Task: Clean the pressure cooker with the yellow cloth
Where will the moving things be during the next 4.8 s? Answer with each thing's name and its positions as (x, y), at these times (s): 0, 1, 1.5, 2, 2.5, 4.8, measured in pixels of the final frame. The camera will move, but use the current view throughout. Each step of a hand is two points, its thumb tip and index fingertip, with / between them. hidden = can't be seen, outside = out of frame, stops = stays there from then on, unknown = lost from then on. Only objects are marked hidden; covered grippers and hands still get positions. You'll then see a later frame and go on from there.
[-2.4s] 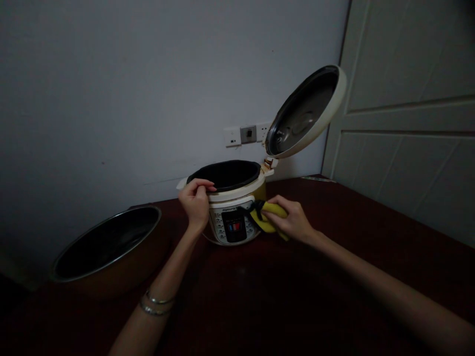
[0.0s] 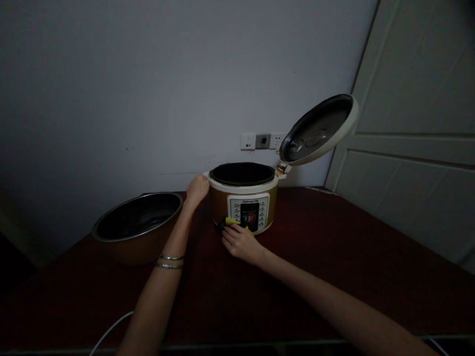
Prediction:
yellow cloth with black trim: (232, 224) (291, 217) (265, 235) (257, 240) (231, 250) (185, 187)
right hand: (225, 240)/(224, 239) (288, 217)/(289, 210) (266, 229)/(270, 227) (258, 233)/(261, 231) (234, 237)/(234, 231) (197, 190)/(188, 181)

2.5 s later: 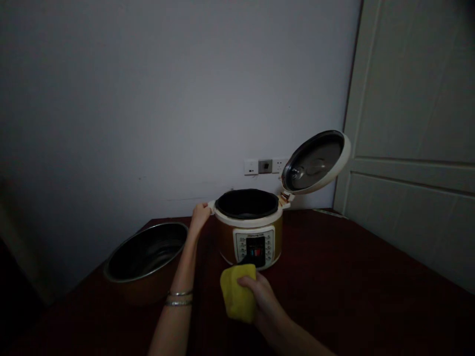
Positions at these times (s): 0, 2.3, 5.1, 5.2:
yellow cloth with black trim: (239, 291) (194, 219) (290, 267) (290, 267)
white and brown pressure cooker lid: (316, 162) (316, 162) (269, 167) (263, 171)
right hand: (242, 277)/(241, 268) (205, 226)/(197, 216) (269, 147)/(266, 145) (264, 150)/(261, 147)

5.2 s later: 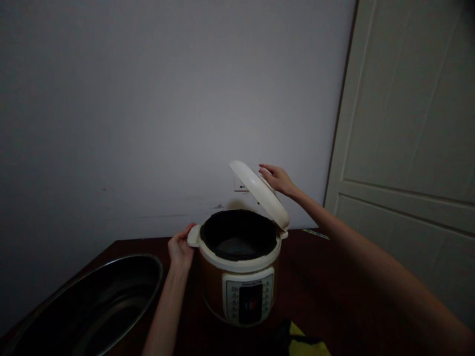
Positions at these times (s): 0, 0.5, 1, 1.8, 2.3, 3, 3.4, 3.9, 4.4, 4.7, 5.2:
yellow cloth with black trim: (303, 342) (303, 342) (303, 342) (303, 342) (303, 342) (309, 354) (320, 234) (282, 212) (299, 215) (282, 211) (295, 227)
white and brown pressure cooker lid: (260, 195) (242, 217) (239, 230) stops
left hand: (187, 234)/(192, 223) (186, 232)/(192, 223) (186, 233)/(191, 224) (187, 232)/(191, 223) (189, 232)/(190, 222) (238, 195)/(245, 193) (246, 197)/(245, 200) (252, 204)/(248, 210) (251, 203)/(250, 207) stops
right hand: (262, 171)/(258, 167) (234, 193)/(230, 188) (226, 207)/(225, 206) (225, 211)/(223, 207) (256, 216)/(247, 206) outside/(293, 344) (318, 240)/(312, 232) (280, 210)/(277, 216) (295, 211)/(291, 216) (277, 210)/(274, 211) (294, 230)/(288, 224)

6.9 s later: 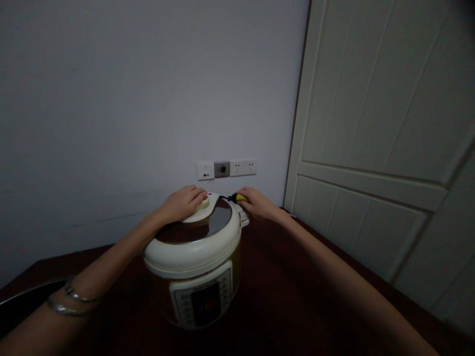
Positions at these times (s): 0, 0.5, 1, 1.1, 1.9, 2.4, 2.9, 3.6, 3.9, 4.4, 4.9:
yellow cloth with black trim: (239, 198) (241, 190) (242, 203) (237, 194) (247, 199) (247, 209) (258, 219) (255, 220) (262, 208) (261, 214) (252, 224)
left hand: (205, 195)/(206, 199) (205, 195)/(206, 198) (205, 195)/(206, 199) (205, 194)/(205, 199) (194, 184)/(194, 174) (186, 258)/(200, 236) (182, 257)/(200, 233) (182, 259)/(198, 235) (183, 258)/(196, 235) stops
right hand: (241, 202)/(234, 200) (245, 196)/(236, 197) (246, 204)/(239, 208) (243, 199)/(237, 203) (243, 194)/(238, 189) (241, 200)/(238, 200) (249, 212)/(247, 211) (250, 223)/(248, 218) (257, 214)/(257, 211) (257, 214)/(256, 209) (249, 224)/(248, 222)

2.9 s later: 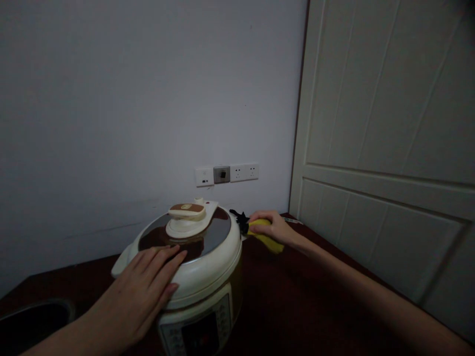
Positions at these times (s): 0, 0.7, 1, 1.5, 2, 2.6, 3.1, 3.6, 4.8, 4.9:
yellow cloth with black trim: (260, 231) (257, 233) (265, 219) (264, 225) (254, 237) (256, 234) (261, 231) (260, 229) (221, 229) (222, 232)
left hand: (171, 283)/(192, 253) (171, 284)/(191, 255) (173, 283)/(188, 255) (173, 283)/(186, 256) (173, 282)/(187, 255) (174, 283)/(187, 255) (175, 283)/(186, 256) (175, 283)/(187, 256) (127, 228)/(142, 221) (115, 241)/(129, 229)
right hand: (250, 224)/(248, 222) (251, 237)/(249, 231) (259, 225)/(259, 222) (259, 225)/(258, 220) (250, 238)/(250, 234) (249, 236)/(251, 236) (254, 231)/(254, 224) (257, 214)/(256, 214) (218, 235)/(213, 220) (219, 240)/(212, 226)

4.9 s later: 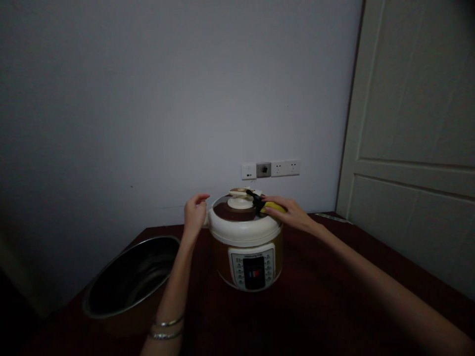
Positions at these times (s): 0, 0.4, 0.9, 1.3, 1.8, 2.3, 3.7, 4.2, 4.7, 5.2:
yellow cloth with black trim: (269, 206) (244, 225) (201, 214) (217, 218) (270, 207) (266, 190) (221, 220) (206, 203) (207, 204) (216, 218)
left hand: (205, 203)/(210, 197) (199, 213)/(202, 209) (201, 211)/(205, 211) (201, 211)/(204, 209) (203, 212)/(205, 209) (203, 212)/(206, 210) (203, 213)/(206, 210) (203, 213)/(202, 209) stops
right hand: (267, 211)/(261, 202) (251, 238)/(238, 227) (203, 215)/(204, 214) (207, 234)/(206, 225) (269, 210)/(263, 202) (264, 189)/(266, 197) (219, 239)/(211, 222) (205, 205)/(209, 204) (206, 206)/(209, 204) (220, 223)/(216, 219)

